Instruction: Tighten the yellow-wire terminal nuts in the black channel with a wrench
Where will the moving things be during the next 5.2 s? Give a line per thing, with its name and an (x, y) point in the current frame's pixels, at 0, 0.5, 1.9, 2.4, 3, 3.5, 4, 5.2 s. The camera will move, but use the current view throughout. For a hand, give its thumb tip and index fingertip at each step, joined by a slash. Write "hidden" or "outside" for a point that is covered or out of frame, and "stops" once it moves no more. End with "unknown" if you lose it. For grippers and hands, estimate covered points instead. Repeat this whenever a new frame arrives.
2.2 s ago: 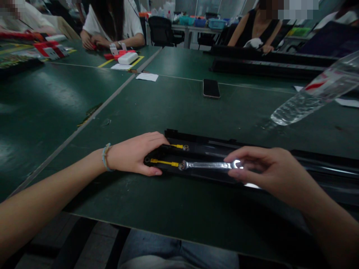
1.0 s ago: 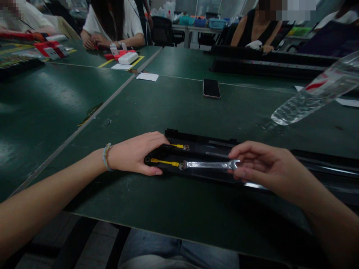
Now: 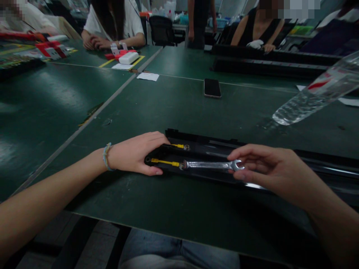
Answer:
right hand: (233, 177)/(228, 161) (232, 176)/(226, 161) (232, 177)/(227, 162) (234, 179)/(226, 165) (233, 184)/(226, 168) (233, 167)/(230, 156) (234, 184)/(234, 168) (233, 162)/(226, 149)

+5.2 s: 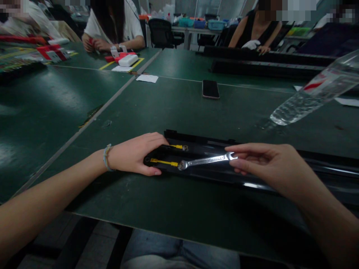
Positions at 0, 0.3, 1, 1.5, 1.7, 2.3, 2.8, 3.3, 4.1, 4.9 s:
silver combination wrench: (208, 160) (208, 161) (210, 171) (210, 172) (210, 170) (208, 161) (209, 165) (210, 171) (209, 166) (209, 165)
right hand: (230, 162)/(223, 150) (233, 165)/(224, 152) (233, 186)/(229, 173) (232, 189)/(227, 174) (233, 185)/(227, 171) (230, 163)/(223, 150) (230, 174)/(225, 161) (230, 188)/(228, 174) (230, 175)/(224, 162) (230, 172)/(224, 160)

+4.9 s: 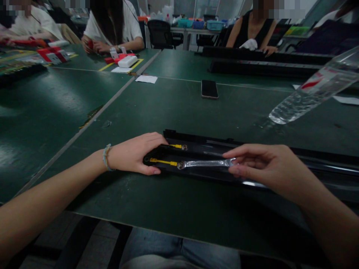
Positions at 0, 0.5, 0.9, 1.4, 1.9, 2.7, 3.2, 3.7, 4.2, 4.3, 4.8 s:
silver combination wrench: (208, 164) (207, 165) (207, 166) (208, 166) (207, 165) (206, 159) (207, 164) (207, 171) (206, 164) (207, 163) (203, 162)
right hand: (227, 170)/(222, 159) (226, 173)/(222, 163) (226, 175)/(221, 166) (226, 175)/(221, 167) (223, 174)/(218, 164) (227, 161)/(215, 148) (227, 174)/(216, 160) (227, 189)/(217, 174) (227, 172)/(217, 158) (228, 169)/(217, 156) (219, 172)/(212, 157)

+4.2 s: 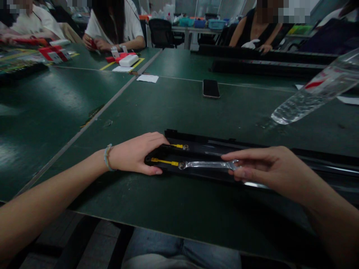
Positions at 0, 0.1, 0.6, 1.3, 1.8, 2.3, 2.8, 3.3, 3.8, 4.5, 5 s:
silver combination wrench: (209, 164) (209, 163) (206, 163) (154, 148) (162, 153) (161, 156) (160, 157) (160, 157) (160, 160) stops
left hand: (163, 172)/(173, 149) (163, 172)/(173, 149) (164, 174)/(173, 149) (161, 159)/(165, 149) (145, 139)/(148, 137) (142, 143)/(145, 143) (138, 149)/(140, 147) (139, 153)/(139, 150) (137, 159)/(140, 154) (133, 165)/(137, 157) (134, 169)/(138, 158)
right hand: (230, 173)/(219, 159) (231, 170)/(220, 156) (222, 172)/(215, 157) (151, 157)/(147, 146) (187, 150)/(180, 141) (219, 153)/(211, 151) (219, 157)/(211, 157) stops

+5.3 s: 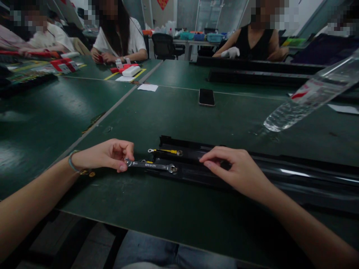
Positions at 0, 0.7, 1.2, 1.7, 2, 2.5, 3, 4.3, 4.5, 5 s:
silver combination wrench: (151, 166) (150, 166) (151, 161) (153, 166) (152, 163) (152, 165) (157, 157) (155, 158) (157, 156) (156, 158)
left hand: (125, 171)/(130, 161) (125, 168)/(128, 161) (129, 161)/(129, 157) (130, 167)/(133, 160) (132, 163)/(134, 157) (129, 169)/(133, 161) (139, 149)/(144, 142) (135, 153)/(141, 147) (139, 149)/(146, 142) (136, 153)/(140, 147)
right hand: (208, 163)/(201, 163) (207, 164)/(200, 165) (206, 166)/(199, 166) (206, 166)/(199, 167) (205, 166)/(199, 166) (205, 166)/(199, 166) (205, 168)/(199, 168) (199, 184)/(190, 162) stops

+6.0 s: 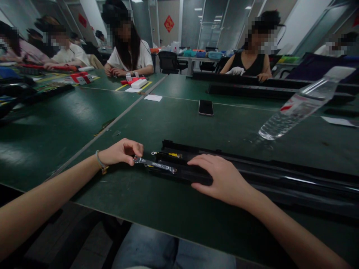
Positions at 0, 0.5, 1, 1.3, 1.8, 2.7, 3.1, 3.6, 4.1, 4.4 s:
silver combination wrench: (155, 165) (159, 159) (158, 160) (156, 164) (155, 167) (159, 159) (156, 161) (154, 167) (156, 164) (159, 160)
left hand: (135, 165)/(140, 158) (144, 151)/(150, 146) (142, 154)/(145, 151) (136, 163)/(140, 158) (134, 169)/(137, 162) (143, 152)/(147, 149) (141, 156)/(141, 152) (133, 172)/(136, 163) (137, 162)/(139, 156) (143, 153)/(145, 150)

